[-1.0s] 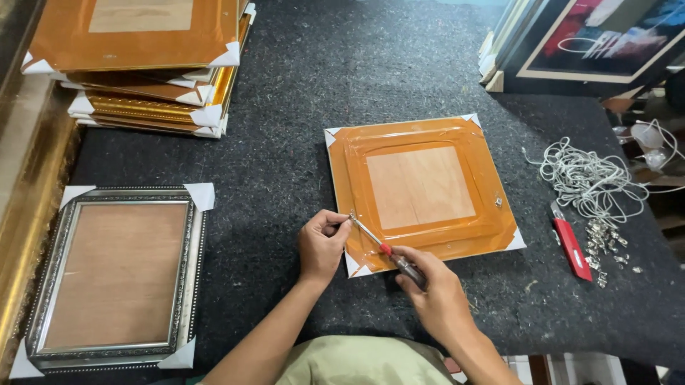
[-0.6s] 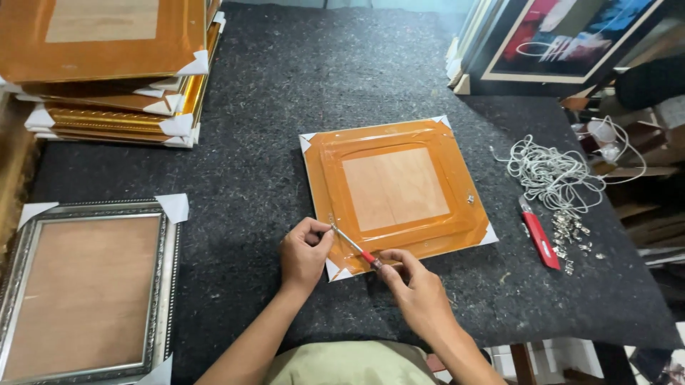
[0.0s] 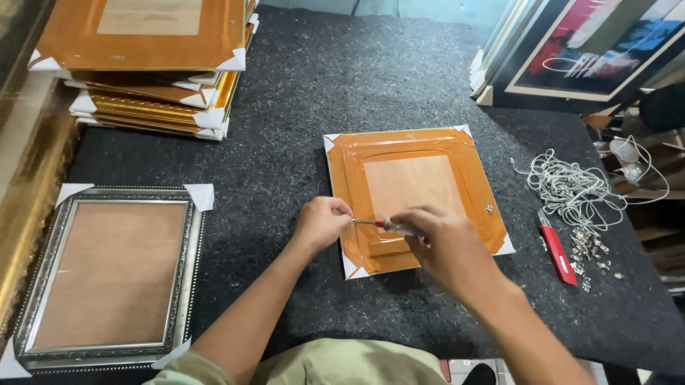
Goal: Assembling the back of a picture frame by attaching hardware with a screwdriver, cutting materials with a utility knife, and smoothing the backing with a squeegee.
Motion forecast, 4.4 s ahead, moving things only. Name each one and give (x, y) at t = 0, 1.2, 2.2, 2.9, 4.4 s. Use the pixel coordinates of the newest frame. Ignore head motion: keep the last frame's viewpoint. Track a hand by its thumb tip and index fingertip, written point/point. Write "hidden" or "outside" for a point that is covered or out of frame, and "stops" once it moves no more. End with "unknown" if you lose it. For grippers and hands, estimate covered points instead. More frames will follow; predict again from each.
red-collared screwdriver: (387, 225) (369, 210) (391, 240) (388, 236) (374, 210)
right hand: (409, 236)/(391, 222) (374, 189)/(374, 194) (405, 260)/(390, 234) (407, 258)/(388, 232) (371, 191)/(410, 201)

